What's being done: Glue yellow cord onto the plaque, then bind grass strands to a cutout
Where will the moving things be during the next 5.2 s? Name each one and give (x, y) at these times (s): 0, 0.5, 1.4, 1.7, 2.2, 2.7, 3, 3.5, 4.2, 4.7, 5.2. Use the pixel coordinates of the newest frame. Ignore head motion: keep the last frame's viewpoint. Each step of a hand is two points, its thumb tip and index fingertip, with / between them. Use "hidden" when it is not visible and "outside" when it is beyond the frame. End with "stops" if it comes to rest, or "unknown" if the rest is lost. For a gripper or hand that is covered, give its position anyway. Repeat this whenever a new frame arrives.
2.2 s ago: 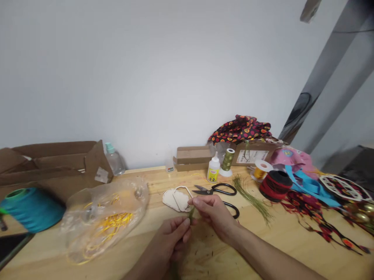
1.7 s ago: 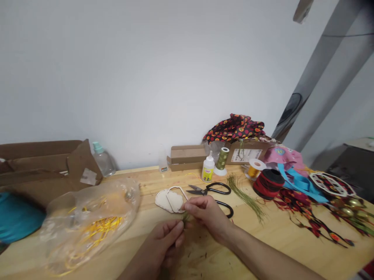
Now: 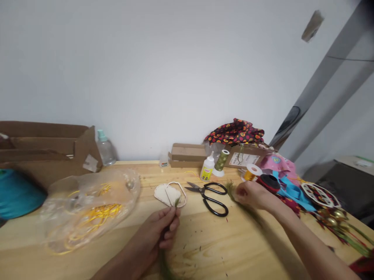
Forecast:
bundle of green grass strands: (164, 241) (169, 245) (171, 241) (172, 241) (169, 241) (166, 237) (165, 236) (166, 240) (167, 241) (167, 236) (162, 241)
left hand: (179, 208)/(179, 216) (179, 212)/(187, 219) (175, 206)/(185, 206) (175, 206)/(185, 204) (174, 206)/(180, 206) (169, 204)/(169, 204) (169, 203)/(171, 202) (170, 204)/(178, 205) (181, 211)/(185, 216) (181, 209)/(180, 227) (180, 207)/(181, 217)
right hand: (236, 197)/(237, 200) (174, 206)/(188, 221) (172, 218)/(167, 221) (176, 213)/(171, 224) (182, 206)/(179, 216) (272, 201)/(276, 219) (241, 194)/(256, 204) (221, 185)/(223, 193) (183, 194)/(179, 211) (180, 202)/(178, 209) (190, 189)/(187, 208)

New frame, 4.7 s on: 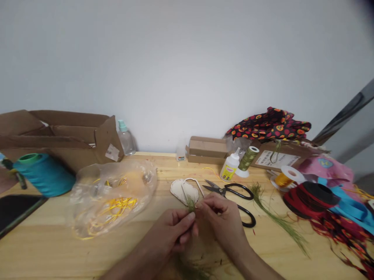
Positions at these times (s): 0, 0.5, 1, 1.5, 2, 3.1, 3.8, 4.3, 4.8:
bundle of green grass strands: (183, 243) (178, 248) (186, 232) (175, 243) (175, 245) (173, 252) (172, 254) stops
left hand: (200, 213)/(198, 234) (199, 212)/(199, 221) (195, 216)/(196, 231) (192, 205)/(197, 212) (197, 210)/(191, 228) (196, 207)/(188, 226) (198, 207)/(190, 228) (199, 209)/(189, 231) (199, 210)/(190, 231)
right hand: (198, 204)/(196, 212) (210, 191)/(206, 211) (200, 205)/(200, 206) (204, 195)/(200, 202) (195, 205)/(194, 212) (196, 206)/(196, 206) (199, 201)/(198, 205) (198, 203)/(198, 210) (200, 200)/(200, 207)

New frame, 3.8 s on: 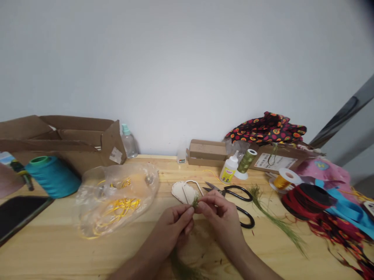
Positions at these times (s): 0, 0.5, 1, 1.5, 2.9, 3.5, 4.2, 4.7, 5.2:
bundle of green grass strands: (175, 252) (175, 254) (176, 254) (176, 254) (177, 257) (178, 260) (174, 252) (174, 251) (176, 254)
left hand: (198, 207)/(191, 228) (200, 209)/(191, 231) (199, 210)/(192, 231) (199, 209)/(201, 219) (200, 210)/(194, 230) (200, 212)/(200, 230) (193, 203)/(195, 215) (193, 202)/(187, 224) (199, 207)/(195, 224)
right hand: (200, 202)/(198, 205) (199, 204)/(198, 210) (201, 200)/(200, 207) (212, 192)/(207, 194) (198, 210)/(197, 201) (199, 207)/(197, 210) (213, 190)/(207, 197) (198, 203)/(192, 205) (202, 199)/(199, 213)

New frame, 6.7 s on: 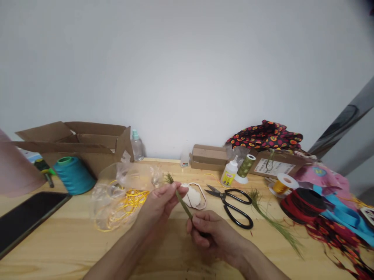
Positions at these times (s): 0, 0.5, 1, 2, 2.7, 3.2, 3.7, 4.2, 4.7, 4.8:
bundle of green grass strands: (186, 208) (176, 201) (151, 183) (188, 219) (185, 218) (184, 216) (182, 224) (197, 212) (203, 214) (201, 217)
left hand: (178, 185)/(180, 187) (161, 174)/(163, 172) (146, 171)/(147, 166) (189, 204)/(192, 202) (190, 200)/(192, 206) (188, 197)/(190, 201) (198, 204)/(194, 222) (203, 213)/(199, 231) (204, 221)/(201, 240) (204, 222)/(198, 240)
right hand: (193, 218)/(189, 231) (194, 226)/(188, 234) (202, 229)/(195, 243) (191, 234)/(194, 251) (195, 245)/(194, 252) (198, 248)/(197, 247) (202, 205)/(202, 203) (206, 201)/(204, 207) (202, 209)/(199, 208) (203, 204)/(200, 208)

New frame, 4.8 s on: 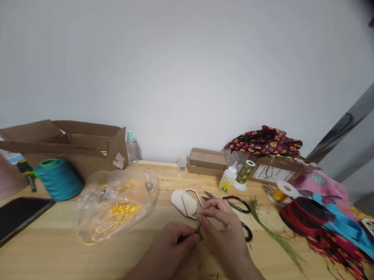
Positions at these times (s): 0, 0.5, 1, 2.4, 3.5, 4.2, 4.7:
bundle of green grass strands: (198, 229) (194, 222) (196, 222) (170, 230) (174, 240) (173, 242) (170, 236)
left hand: (200, 235)/(194, 256) (200, 226)/(200, 241) (198, 224)/(202, 236) (182, 205)/(185, 218) (191, 212)/(195, 221) (192, 213)/(195, 223) (180, 201)/(184, 205)
right hand: (200, 215)/(197, 219) (211, 199)/(205, 208) (205, 209)/(198, 207) (178, 227)/(175, 241) (200, 196)/(196, 196) (236, 177)/(234, 178) (200, 236)/(201, 247)

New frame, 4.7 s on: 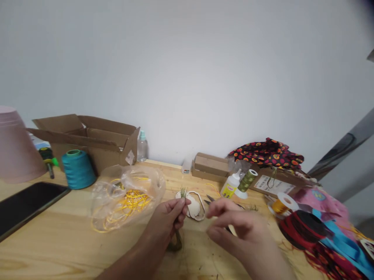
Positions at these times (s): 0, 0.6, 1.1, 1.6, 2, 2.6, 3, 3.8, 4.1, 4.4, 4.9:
bundle of green grass strands: (178, 231) (184, 232) (180, 233) (182, 235) (182, 234) (181, 234) (183, 236) (182, 235) (181, 236) (184, 246) (183, 243)
left hand: (189, 199)/(190, 205) (194, 206)/(198, 215) (194, 206)/(191, 223) (197, 208)/(193, 228) (195, 206)/(190, 226) (194, 207)/(189, 227) (194, 210)/(188, 231) (195, 208)/(195, 224) (194, 208)/(189, 229) (202, 219)/(194, 240) (200, 214)/(192, 231)
right hand: (210, 230)/(211, 238) (196, 201)/(194, 205) (200, 205)/(199, 203) (200, 205)/(199, 207) (195, 208)/(191, 203) (205, 207)/(201, 207) (200, 210)/(197, 212) (206, 198)/(202, 202) (195, 211)/(188, 224) (196, 208)/(188, 224) (197, 210)/(189, 212)

